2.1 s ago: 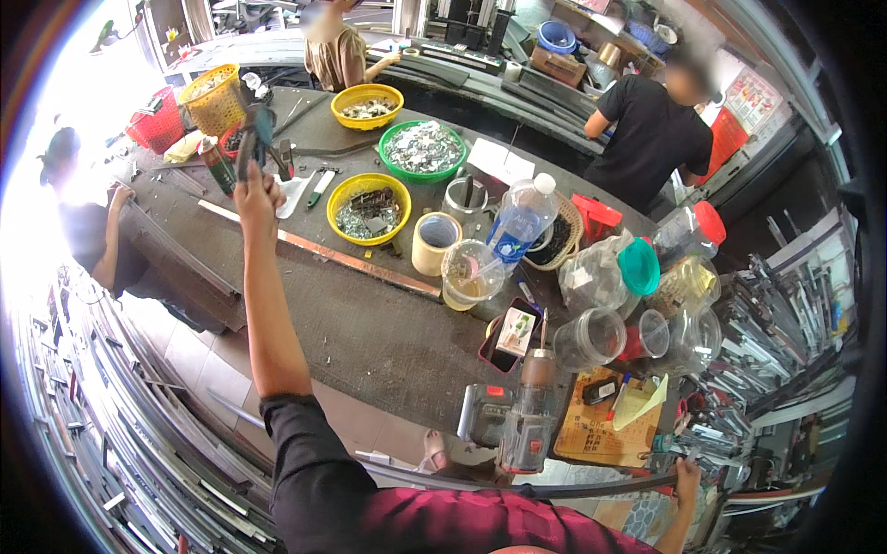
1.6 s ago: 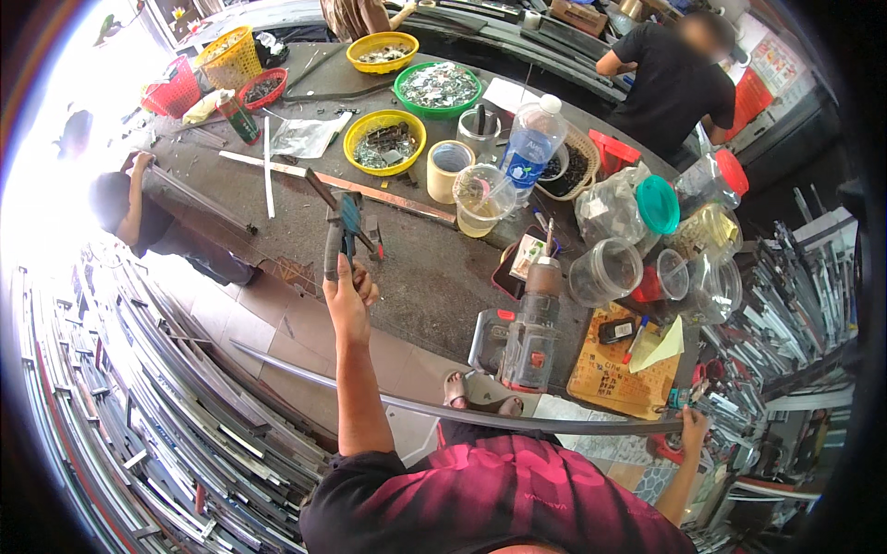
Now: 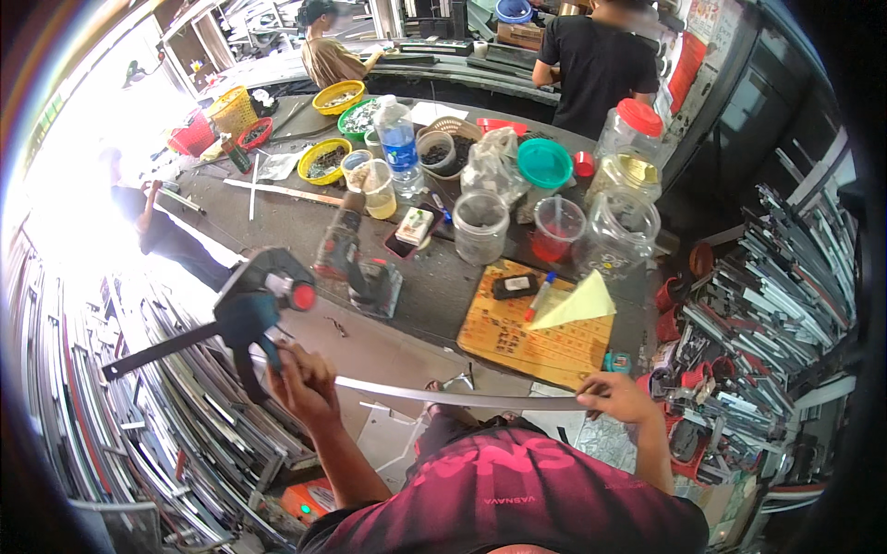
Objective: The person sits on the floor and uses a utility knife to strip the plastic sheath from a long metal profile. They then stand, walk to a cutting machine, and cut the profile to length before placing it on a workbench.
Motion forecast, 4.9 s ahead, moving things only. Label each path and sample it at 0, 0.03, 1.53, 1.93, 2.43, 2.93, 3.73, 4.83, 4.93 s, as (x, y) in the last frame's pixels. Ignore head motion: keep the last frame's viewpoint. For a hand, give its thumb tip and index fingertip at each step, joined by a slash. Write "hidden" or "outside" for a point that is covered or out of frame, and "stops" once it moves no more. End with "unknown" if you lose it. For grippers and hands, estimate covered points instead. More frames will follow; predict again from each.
blue and black bar clamp: (249, 313) (271, 326) (535, 412) (532, 392) (489, 401) (496, 401) (590, 453) (605, 476) (602, 479)
long grey metal profile: (409, 393) (429, 402) (508, 531) (508, 531) (508, 531) (508, 531) (483, 538) (532, 518) (529, 517)
left hand: (274, 357)/(280, 336) (296, 369)/(305, 349) (542, 459)/(525, 447) (534, 493)/(531, 483) (514, 496)/(491, 494) (479, 500)/(485, 486) (475, 487)/(494, 460) (478, 469)/(494, 449) (479, 467)/(499, 453)
right hand: (581, 400)/(580, 397) (580, 405)/(579, 401) (571, 405)/(543, 415) (567, 393)/(539, 410) (520, 401)/(504, 417) (530, 415)/(509, 412) (611, 472)/(601, 462) (616, 483)/(603, 467) (617, 485)/(604, 468)

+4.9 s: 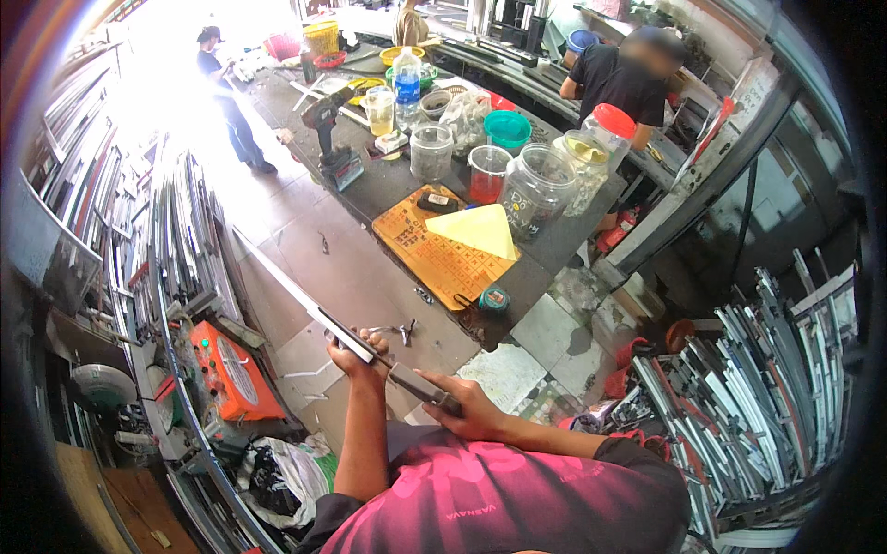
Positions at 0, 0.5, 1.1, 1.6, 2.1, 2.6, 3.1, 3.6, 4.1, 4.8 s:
blue and black bar clamp: (413, 384) (427, 392) (434, 397) (443, 393) (506, 331) (548, 277) (520, 248) (523, 284) (450, 294) (479, 240)
long grey metal profile: (298, 294) (301, 309) (310, 322) (321, 319) (319, 303) (307, 308) (291, 310) (307, 307) (305, 289) (249, 221)
left hand: (332, 331)/(353, 327) (347, 344)/(368, 347) (351, 338)/(368, 342) (352, 338)/(367, 340) (308, 329)/(331, 333) (329, 376)/(329, 365) (292, 392)/(289, 366) (313, 392)/(319, 361) (329, 373)/(324, 337) (370, 355)/(370, 330)
right hand: (428, 408)/(418, 371) (439, 415)/(431, 384) (449, 417)/(440, 384) (456, 412)/(448, 379) (525, 352)/(516, 344) (569, 290)/(571, 275) (548, 249)/(541, 254) (544, 303)/(539, 297) (468, 304)/(463, 300) (494, 236)/(499, 238)

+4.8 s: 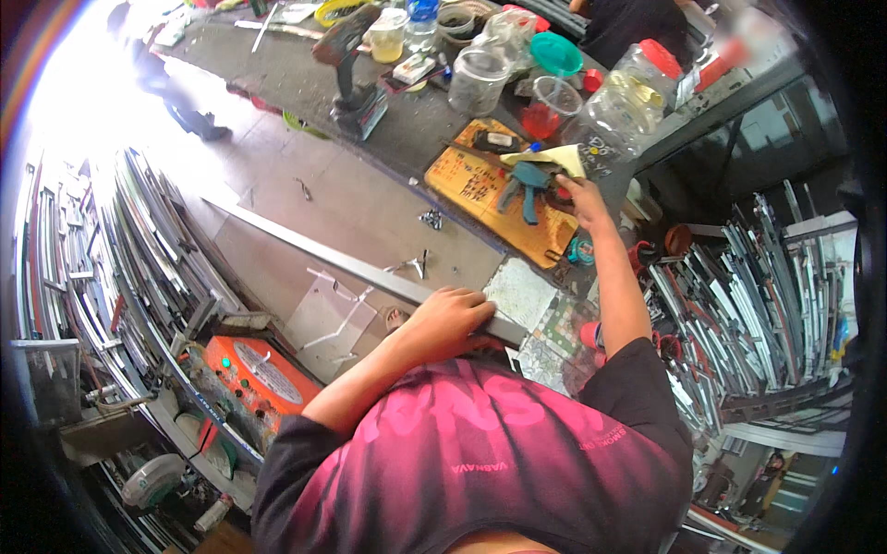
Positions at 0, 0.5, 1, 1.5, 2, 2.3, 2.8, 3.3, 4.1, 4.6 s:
long grey metal profile: (353, 266) (329, 262) (320, 256) (320, 260) (305, 250) (302, 247) (354, 265) (379, 250) (417, 246) (441, 245)
small black plastic connector: hidden hidden hidden hidden hidden (309, 245) (609, 225) (594, 227) (618, 232) (565, 309)
small black plastic connector: hidden hidden hidden hidden hidden (315, 237) (609, 229) (601, 236) (618, 231) (634, 226)
left hand: (493, 348)/(483, 319) (516, 358)/(510, 334) (525, 351)/(536, 331) (418, 300)/(421, 286) (389, 293)/(389, 281) (469, 338)/(478, 320) (497, 346)/(506, 329) (492, 325)/(499, 303) (497, 326)/(489, 293) (516, 330)/(504, 287)
right hand: (559, 175)/(557, 174) (445, 233)/(447, 224) (366, 156)/(369, 156) (376, 142)/(382, 136) (379, 151)/(390, 142) (312, 245)/(314, 233) (596, 218)/(608, 209) (587, 233)/(597, 220) (614, 247)/(623, 223) (551, 330)/(561, 294)

